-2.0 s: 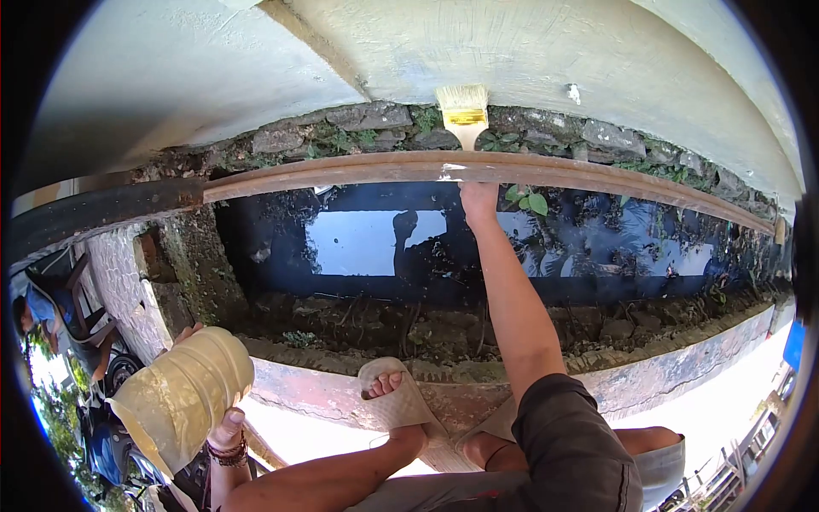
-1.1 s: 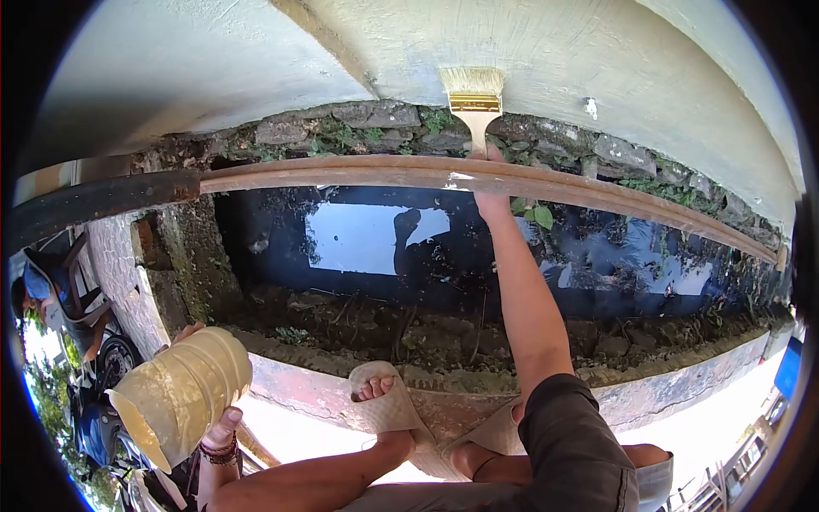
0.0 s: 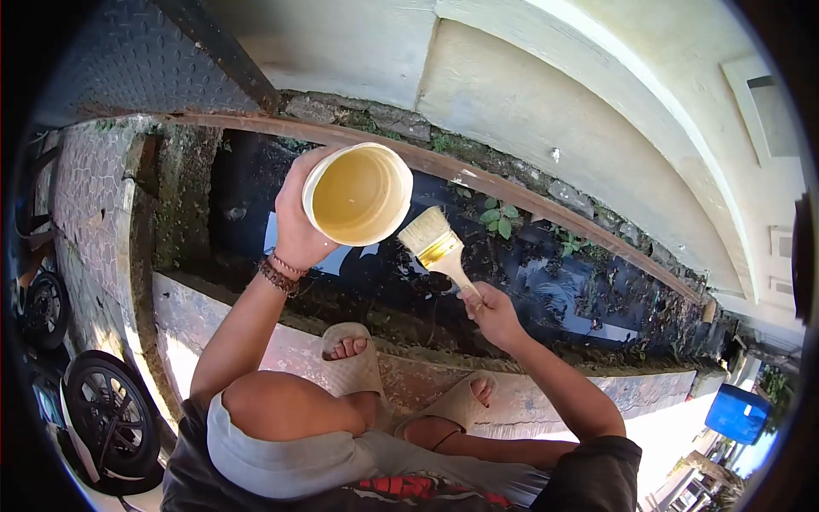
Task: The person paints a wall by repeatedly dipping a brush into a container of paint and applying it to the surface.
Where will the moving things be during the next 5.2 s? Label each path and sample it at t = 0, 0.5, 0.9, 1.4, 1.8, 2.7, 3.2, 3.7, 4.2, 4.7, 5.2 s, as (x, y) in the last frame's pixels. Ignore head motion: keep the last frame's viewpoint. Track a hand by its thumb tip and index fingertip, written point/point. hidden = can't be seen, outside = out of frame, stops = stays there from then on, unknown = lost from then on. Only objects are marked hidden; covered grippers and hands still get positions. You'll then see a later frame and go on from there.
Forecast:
wide paintbrush with red-tipped wooden handle: (447, 261) (488, 260) (396, 282) (386, 240) (372, 244) (286, 273) (281, 227) (270, 229) (358, 213) (333, 230) (322, 226)
cream ribbed plastic paint container: (357, 195) (374, 186) (339, 198) (327, 194) (322, 194) (333, 198) (333, 191) (331, 193) (340, 195) (334, 191) (346, 193)
left hand: (365, 213)/(336, 156) (381, 205)/(344, 147) (346, 201)/(291, 147) (334, 194)/(276, 147) (326, 190)/(273, 146) (335, 187)/(282, 146) (336, 186)/(279, 139) (335, 189)/(276, 138) (342, 189)/(284, 146) (336, 188)/(289, 150) (352, 193)/(301, 138)
right hand: (464, 290)/(464, 302) (563, 348)/(580, 296) (500, 396)/(502, 324) (495, 362)/(518, 301) (479, 328)/(480, 267) (364, 307)/(348, 244) (347, 284)/(317, 241) (330, 283)/(319, 237) (417, 193)/(419, 208) (398, 211)/(407, 202) (413, 290)/(392, 249)

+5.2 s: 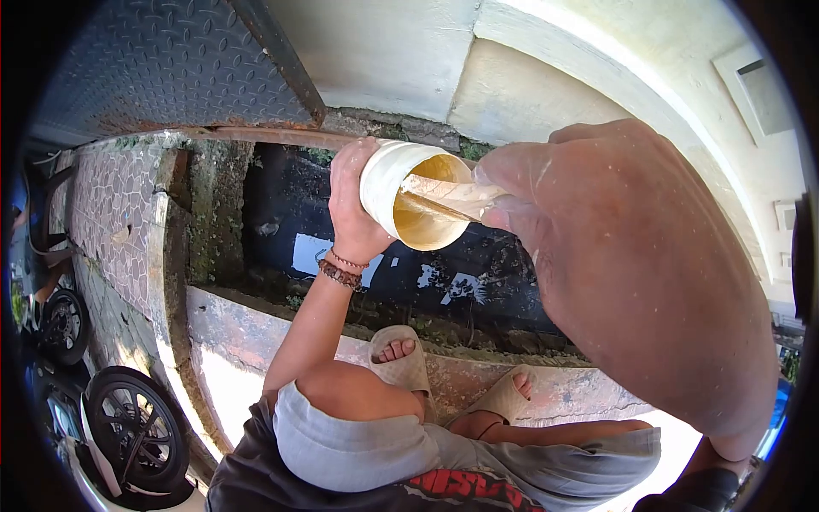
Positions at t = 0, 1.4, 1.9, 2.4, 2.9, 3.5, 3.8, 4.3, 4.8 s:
wide paintbrush with red-tipped wooden handle: (458, 200) (490, 181) (484, 136) (479, 139) (479, 143) (467, 172) (469, 169) (469, 175) (474, 168)
cream ribbed plastic paint container: (415, 193) (306, 242) (318, 252) (297, 267) (319, 237) (297, 244) (318, 227) (311, 235) (306, 241)
left hand: (417, 194)/(374, 143) (358, 280)/(300, 199) (362, 301)/(300, 210) (318, 269)/(277, 221) (371, 294)/(304, 197) (349, 274)/(278, 201) (373, 276)/(292, 184) (365, 267)/(281, 186) (368, 283)/(270, 197)
right hand: (536, 239)/(511, 216) (488, 207)/(483, 209) (479, 155)/(474, 150) (474, 161)/(471, 159) (475, 162)/(472, 162) (462, 192)/(462, 187) stops

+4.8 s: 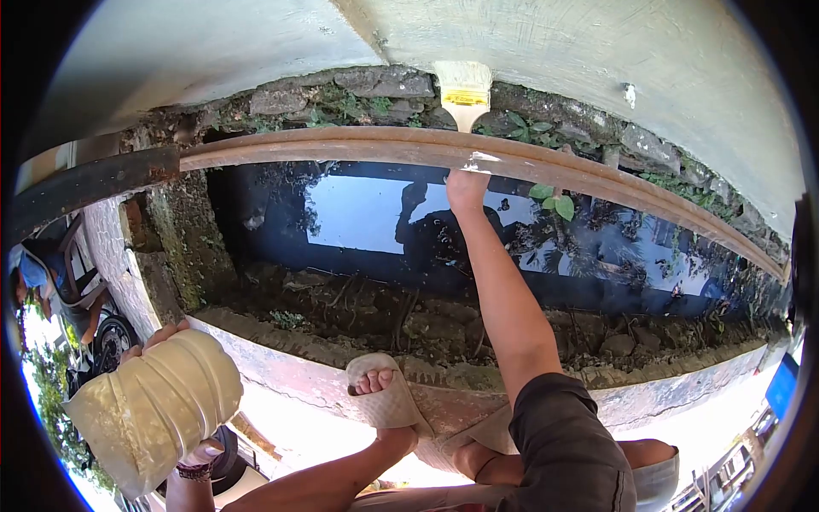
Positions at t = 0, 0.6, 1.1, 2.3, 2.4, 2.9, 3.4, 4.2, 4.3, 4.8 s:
wide paintbrush with red-tipped wooden handle: (466, 114) (462, 128) (476, 122) (605, 310) (603, 361) hidden hidden hidden hidden hidden
cream ribbed plastic paint container: (156, 410) (150, 418) (154, 426) (220, 392) (210, 385) hidden hidden hidden hidden hidden
left hand: (218, 450)/(131, 340) (222, 460)/(123, 344) (221, 467)/(125, 355) (322, 446)/(286, 351) (328, 447)/(282, 325) unknown
right hand: (450, 159)/(453, 155) (459, 163)/(457, 167) (466, 161)/(466, 168) (621, 355)/(623, 345) (619, 393)/(618, 384) unknown

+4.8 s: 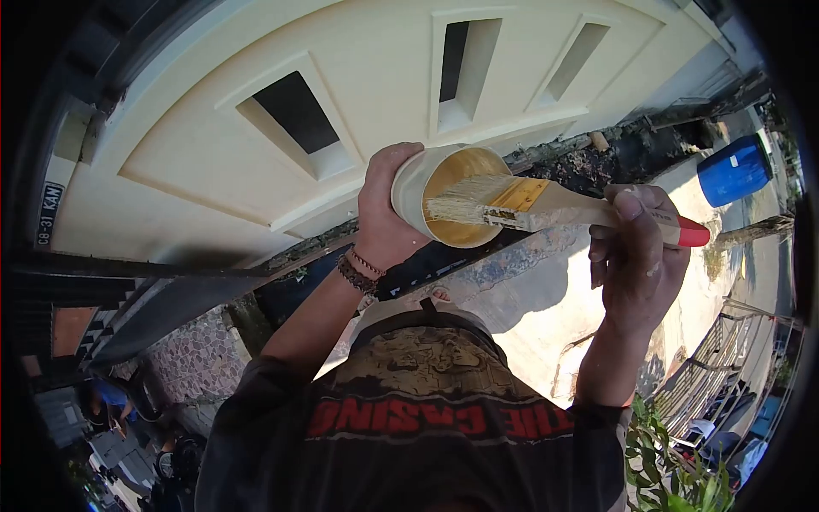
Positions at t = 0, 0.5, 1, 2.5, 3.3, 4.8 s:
wide paintbrush with red-tipped wooden handle: (553, 207) (443, 157) (432, 159) (687, 185) (687, 142) (686, 113)
cream ribbed plastic paint container: (452, 195) (428, 163) (432, 158) (643, 182) (671, 152) (667, 125)
left hand: (456, 218)/(418, 152) (444, 173)/(375, 121) (400, 148)/(372, 115) (640, 214)/(637, 161) (667, 163)/(666, 134) (672, 138)/(661, 115)
right hand: (623, 199)/(612, 197) (449, 152)/(474, 131) (442, 145)/(476, 128) (695, 221)/(697, 199) (699, 140)/(695, 136) (696, 129)/(696, 119)

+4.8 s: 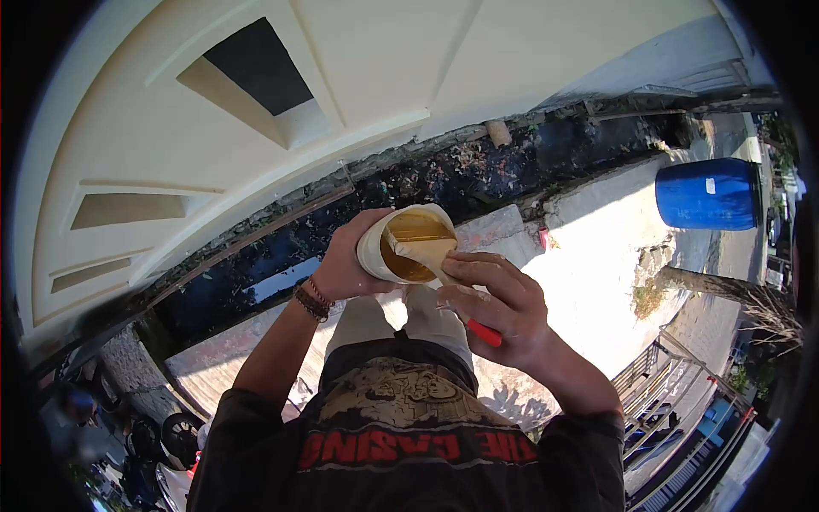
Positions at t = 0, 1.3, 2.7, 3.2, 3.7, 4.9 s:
wide paintbrush with red-tipped wooden handle: (429, 252) (499, 203) (438, 149) (373, 133) (404, 118) (299, 168)
cream ribbed plastic paint container: (407, 244) (452, 199) (362, 218) (359, 226) (356, 239) (284, 282)
left hand: (402, 287)/(399, 215) (452, 251)/(437, 169) (366, 213)/(355, 197) (355, 219)/(350, 207) (368, 235)/(346, 221) (295, 277)/(279, 262)
right hand: (454, 306)/(445, 294) (529, 258)/(529, 230) (450, 150)/(452, 148) (379, 141)/(375, 133) (403, 127)/(400, 121) (308, 174)/(305, 167)

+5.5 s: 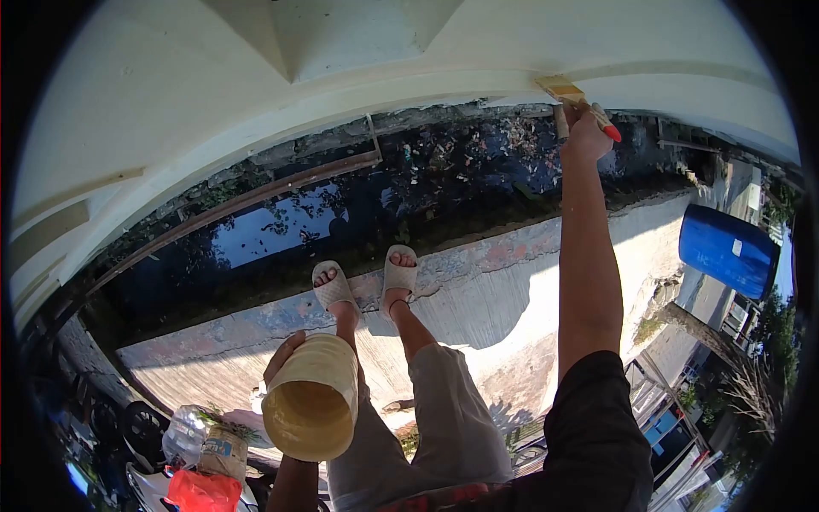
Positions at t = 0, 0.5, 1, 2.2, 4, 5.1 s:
wide paintbrush with red-tipped wooden handle: (575, 101) (475, 98) (277, 156) (197, 169) (110, 241) (119, 231)
cream ribbed plastic paint container: (311, 398) (332, 397) (203, 416) (186, 425) (127, 422) (109, 412)
left hand: (370, 396)/(297, 335) (332, 393)/(311, 333) (246, 425)/(190, 364) (185, 412)/(193, 372) (150, 429)/(121, 387) (114, 413)/(99, 380)
right hand: (580, 102)/(590, 102) (488, 105)/(499, 110) (278, 165)/(289, 156) (197, 174)/(199, 164) (116, 248)/(113, 243) (121, 236)/(118, 230)

